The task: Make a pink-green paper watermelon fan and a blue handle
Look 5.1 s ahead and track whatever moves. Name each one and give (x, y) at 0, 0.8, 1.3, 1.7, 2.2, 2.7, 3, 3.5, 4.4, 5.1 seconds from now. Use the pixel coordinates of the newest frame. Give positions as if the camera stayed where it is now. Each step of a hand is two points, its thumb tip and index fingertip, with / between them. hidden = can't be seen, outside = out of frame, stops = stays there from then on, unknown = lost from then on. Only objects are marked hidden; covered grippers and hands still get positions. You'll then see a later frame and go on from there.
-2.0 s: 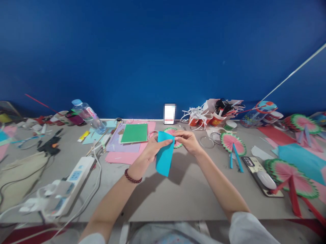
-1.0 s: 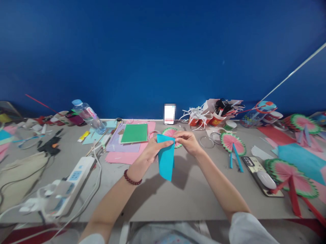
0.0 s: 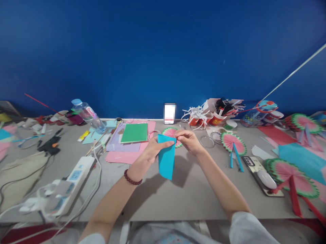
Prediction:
blue paper sheet: (167, 157) (166, 156) (166, 156) (165, 153) (165, 150) (166, 150) (166, 149) (167, 153) (166, 151) (167, 147)
left hand: (175, 143)/(172, 142) (175, 142)/(170, 141) (175, 141)/(170, 142) (175, 141)/(169, 142) (168, 135)/(165, 138) (164, 133)/(163, 136) (166, 133)/(165, 131) (164, 132)/(164, 136) (163, 132)/(164, 135) (164, 134)/(163, 133)

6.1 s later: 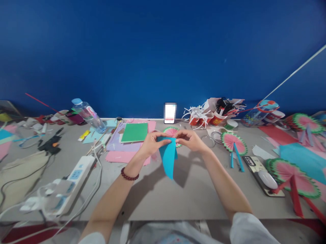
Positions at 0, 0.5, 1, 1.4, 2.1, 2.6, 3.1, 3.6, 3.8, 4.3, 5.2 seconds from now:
blue paper sheet: (169, 155) (169, 158) (166, 148) (168, 142) (163, 138) (167, 141) (168, 145) (168, 146) (168, 146) (169, 147) (169, 154)
left hand: (172, 141)/(171, 138) (172, 141)/(171, 137) (166, 134)/(165, 131) (164, 134)/(163, 128) (154, 128)/(154, 129) (159, 134)/(161, 129) (168, 137)/(172, 137) (167, 136)/(172, 137) (167, 136)/(172, 137) (170, 139)/(172, 138) (172, 143)/(173, 142)

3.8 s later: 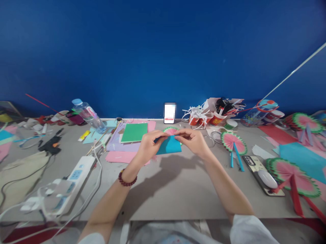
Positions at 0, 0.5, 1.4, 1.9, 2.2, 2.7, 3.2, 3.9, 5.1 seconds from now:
blue paper sheet: (168, 146) (168, 147) (169, 154) (168, 154) (168, 154) (167, 145) (164, 139) (164, 139) (161, 143)
left hand: (167, 136)/(171, 136) (170, 139)/(171, 138) (172, 142)/(172, 142) (171, 142)/(173, 142) (172, 142)/(173, 141) (165, 135)/(169, 135) (160, 131)/(163, 130) (161, 131)/(162, 130) (159, 129)/(160, 128)
right hand: (175, 137)/(173, 134) (174, 142)/(172, 137) (179, 142)/(176, 139) (179, 139)/(177, 139) (178, 139)/(177, 139) (171, 142)/(171, 143) (173, 136)/(171, 136) stops

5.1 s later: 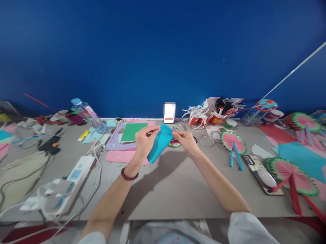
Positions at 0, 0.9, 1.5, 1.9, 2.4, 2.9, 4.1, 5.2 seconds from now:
blue paper sheet: (160, 143) (164, 136) (169, 146) (171, 141) (172, 141) (171, 152) (173, 155) (175, 156)
left hand: (158, 129)/(159, 127) (159, 132)/(160, 128) (165, 140)/(169, 136) (161, 138)/(163, 135) (160, 137)/(162, 134) (161, 144)/(164, 143) (164, 149)/(166, 152) (180, 165)/(175, 156)
right hand: (172, 133)/(169, 137) (174, 131)/(171, 133) (177, 132)/(173, 132) (182, 130)/(178, 130) (182, 130)/(179, 130) (181, 145)/(178, 145) (184, 149)/(181, 148) (169, 151)/(175, 146)

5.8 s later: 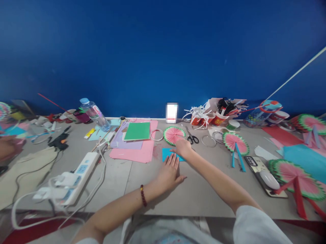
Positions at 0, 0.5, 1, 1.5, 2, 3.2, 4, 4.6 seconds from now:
blue paper sheet: (174, 154) (174, 154) (176, 154) (176, 155) (175, 155) (176, 155) (177, 154) (197, 215)
left hand: (186, 177)/(180, 158) (185, 183)/(181, 160) (183, 182)/(182, 161) (181, 180)/(182, 160) (182, 180)/(182, 160) (164, 173)/(164, 161) (171, 170)/(172, 159) (183, 228)/(186, 216)
right hand: (170, 150)/(178, 148) (170, 150)/(179, 148) (181, 167)/(178, 160) (187, 173)/(184, 162) (187, 171)/(185, 161) (185, 170)/(182, 160) (194, 172)/(188, 162) (212, 172)/(212, 166)

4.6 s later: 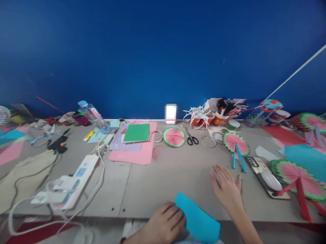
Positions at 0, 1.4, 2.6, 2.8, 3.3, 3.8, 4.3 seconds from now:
blue paper sheet: (198, 218) (173, 160) (172, 164) stops
left hand: (183, 232)/(186, 220) (171, 152)/(171, 153) (168, 162)/(171, 152) (166, 159)/(170, 150) stops
right hand: (212, 174)/(212, 167) (180, 159)/(177, 153) (175, 159)/(171, 156) (172, 156)/(170, 154) (171, 153)/(171, 156) (173, 156)/(174, 159) (175, 161)/(178, 164)

